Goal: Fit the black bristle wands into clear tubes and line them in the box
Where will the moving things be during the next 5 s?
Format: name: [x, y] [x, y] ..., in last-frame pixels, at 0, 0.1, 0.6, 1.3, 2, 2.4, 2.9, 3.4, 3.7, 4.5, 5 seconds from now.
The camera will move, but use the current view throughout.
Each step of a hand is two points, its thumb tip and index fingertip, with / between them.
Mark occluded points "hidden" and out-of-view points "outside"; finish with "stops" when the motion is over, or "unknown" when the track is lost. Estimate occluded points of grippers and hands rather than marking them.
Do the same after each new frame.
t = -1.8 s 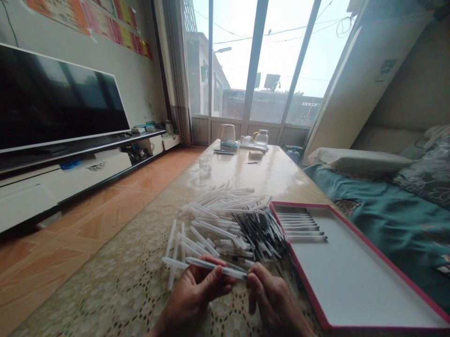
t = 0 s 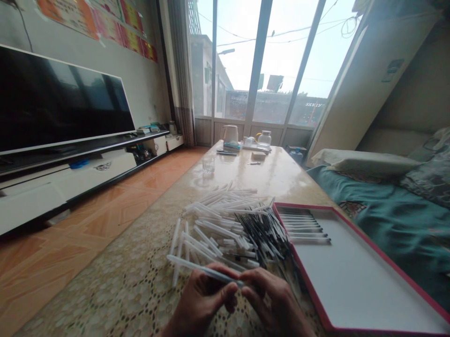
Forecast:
clear plastic tube: [218, 275] [225, 271] [255, 246] [254, 246] [239, 270] [239, 270] [233, 278] [238, 287] [303, 234] [307, 240] [313, 246]
black bristle wand: [221, 276] [228, 272] [257, 248] [256, 248] [241, 271] [241, 271] [235, 279] [241, 288] [304, 235] [309, 240] [317, 246]
small clear cap: hidden hidden hidden [217, 248] [212, 257] [216, 263] [218, 273] [224, 282] [292, 226] [294, 239] [298, 245]
left hand: [240, 285]/[239, 278] [234, 274]/[232, 258] [226, 262]/[235, 260] [222, 247]/[221, 250] [216, 256]/[212, 261] [219, 259]/[214, 270] [222, 266]/[221, 289] [225, 277]/[225, 289] [210, 253]/[216, 253] [208, 249]/[212, 255] [199, 243]/[198, 246]
right hand: [244, 288]/[238, 285] [248, 282]/[242, 282] [266, 262]/[262, 271] [268, 267]/[261, 262] [265, 286]/[261, 291] [264, 286]/[259, 290] [253, 288]/[251, 297] [252, 290]/[255, 313] [314, 249]/[303, 241] [311, 239]/[307, 237] [246, 288]/[240, 289]

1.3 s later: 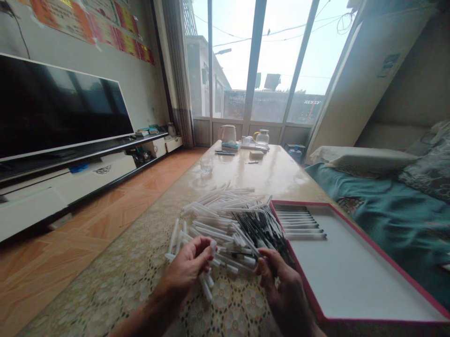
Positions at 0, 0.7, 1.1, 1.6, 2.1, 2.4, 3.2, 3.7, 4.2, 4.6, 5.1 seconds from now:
clear plastic tube: [247, 242] [233, 266] [232, 266] [228, 273] [232, 281] [297, 230] [302, 236] [306, 241] stops
black bristle wand: [249, 244] [235, 267] [234, 267] [229, 274] [234, 282] [298, 231] [304, 236] [310, 240] stops
small clear cap: [212, 245] [207, 254] [210, 260] [213, 269] [219, 277] [287, 222] [290, 235] [292, 241] stops
clear plastic tube: [173, 258] [173, 258] [173, 258] [173, 258] [173, 258] [173, 258] [173, 258] [173, 258] [178, 261] [186, 274] [189, 251]
left hand: [218, 245]/[217, 247] [212, 253]/[208, 259] [214, 256]/[210, 267] [218, 263]/[217, 285] [221, 273]/[221, 284] [207, 250]/[213, 251] [204, 247]/[209, 253] [195, 242]/[195, 245] [186, 262]/[199, 263] [213, 265]/[216, 267] [211, 256]/[195, 223]
right hand: [262, 262]/[256, 258] [259, 281]/[256, 286] [259, 281]/[254, 285] [248, 284]/[247, 292] [246, 285]/[250, 307] [309, 244]/[298, 237] [307, 235]/[303, 233] [243, 284]/[237, 285] [261, 263]/[259, 270] [265, 260]/[261, 259] [266, 246]/[263, 248]

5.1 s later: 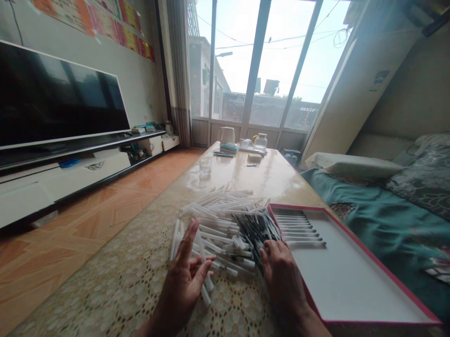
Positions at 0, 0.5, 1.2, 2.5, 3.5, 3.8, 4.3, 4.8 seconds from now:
clear plastic tube: [202, 253] [188, 239] [193, 245] [203, 252] [215, 260] stops
black bristle wand: hidden [263, 239] [237, 263] [261, 242] [227, 266] [217, 264] stops
left hand: [213, 258]/[197, 224] [199, 244]/[198, 242] [194, 246]/[195, 244] [204, 255]/[204, 252] [221, 263]/[218, 262] [223, 264]/[220, 264] stops
right hand: [266, 249]/[262, 251] [273, 257]/[269, 253] [260, 278]/[256, 279] [273, 252]/[271, 253] [241, 272]/[241, 276] [245, 269]/[242, 287] [245, 273]/[243, 286] [243, 274]/[244, 287]

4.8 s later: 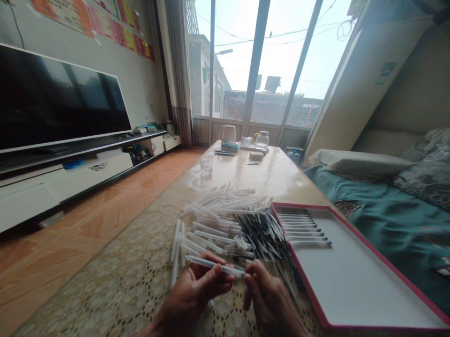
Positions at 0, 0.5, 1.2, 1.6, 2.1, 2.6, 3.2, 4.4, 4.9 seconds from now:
clear plastic tube: [214, 266] [215, 266] [216, 268] [218, 271] [221, 275] [256, 246] [260, 238] [240, 263] [232, 267]
black bristle wand: [218, 267] [219, 267] [220, 269] [221, 271] [224, 276] [258, 248] [261, 240] [242, 264] [234, 268]
left hand: [223, 266]/[222, 266] [224, 266]/[223, 267] [226, 271]/[225, 270] [228, 275]/[227, 273] [233, 279]/[233, 276] [237, 294]/[244, 282] [241, 248]/[249, 247] [215, 245]/[211, 255] [220, 252]/[215, 264]
right hand: [246, 276]/[246, 289] [247, 275]/[246, 294] [248, 274]/[246, 297] [248, 269]/[246, 300] [250, 275]/[241, 278] [266, 260]/[262, 262] [271, 255]/[267, 256] [265, 273]/[260, 270] [253, 276]/[250, 277]

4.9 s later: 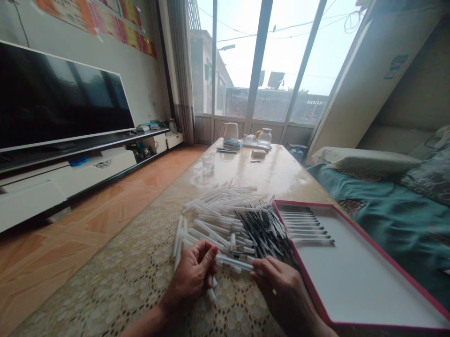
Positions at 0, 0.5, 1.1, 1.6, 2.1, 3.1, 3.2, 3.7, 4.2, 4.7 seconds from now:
clear plastic tube: [234, 262] [238, 265] [266, 236] [314, 249] [308, 246] [317, 247] stops
black bristle wand: [236, 263] [240, 266] [268, 237] [317, 249] [318, 248] stops
small clear cap: [217, 256] [226, 261] [254, 228] [299, 247] stops
left hand: [221, 247]/[217, 259] [229, 256]/[228, 261] [230, 252]/[228, 234] [219, 251]/[212, 264] unknown
right hand: [255, 272]/[251, 273] [253, 269]/[257, 282] [282, 250]/[275, 248] [331, 250]/[322, 248] [304, 236]/[303, 239] [252, 230]/[251, 231] [251, 228]/[251, 229] [267, 236]/[265, 242] [260, 249]/[254, 250] [260, 257]/[254, 254]

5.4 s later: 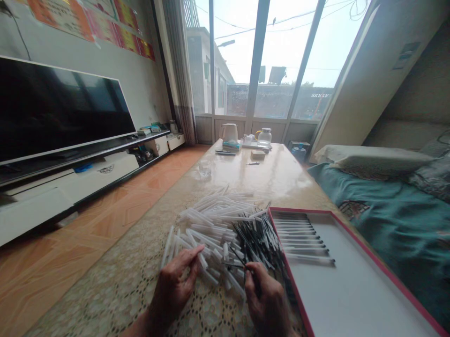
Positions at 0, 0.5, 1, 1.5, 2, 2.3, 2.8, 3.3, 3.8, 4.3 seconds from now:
clear plastic tube: [198, 251] [197, 245] [198, 238] [196, 253] [194, 252] [199, 254] [207, 264] [202, 253] [201, 259] [204, 260]
black bristle wand: [238, 265] [236, 265] [238, 265] [234, 247] [231, 265] [230, 267] [228, 273] [209, 254] [206, 260] [208, 261]
left hand: [198, 262]/[205, 250] [201, 245]/[189, 223] [207, 242]/[203, 241] [205, 252]/[204, 253] [199, 252]/[200, 253] [209, 252]/[206, 255] [218, 263]/[215, 265] [199, 259]/[200, 251] [206, 259]/[204, 257] [214, 260]/[211, 259]
right hand: [249, 275]/[243, 273] [250, 277]/[243, 273] [253, 268]/[247, 267] [246, 262]/[238, 256] [244, 276]/[239, 276] [244, 276]/[241, 271] [241, 283]/[241, 284] [243, 268]/[234, 264] [233, 265]/[228, 270] [236, 277]/[233, 276]

